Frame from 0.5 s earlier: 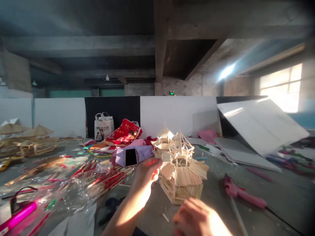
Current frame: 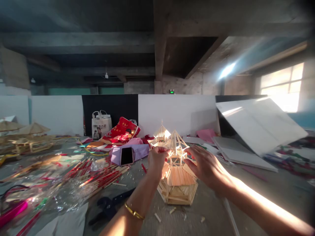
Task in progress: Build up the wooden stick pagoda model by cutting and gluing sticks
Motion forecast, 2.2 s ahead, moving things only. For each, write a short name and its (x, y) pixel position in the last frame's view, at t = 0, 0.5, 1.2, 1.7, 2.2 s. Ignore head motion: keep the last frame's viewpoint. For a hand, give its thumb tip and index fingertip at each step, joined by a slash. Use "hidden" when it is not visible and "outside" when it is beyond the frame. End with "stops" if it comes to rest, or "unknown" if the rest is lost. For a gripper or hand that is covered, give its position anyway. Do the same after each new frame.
short red-tinted wooden stick: (163, 149) (168, 151) (170, 151) (169, 155) hidden
right hand: (188, 159)/(184, 153) (179, 154)/(178, 148) (177, 152)/(174, 150) (182, 161)/(179, 156) (203, 180)/(197, 170)

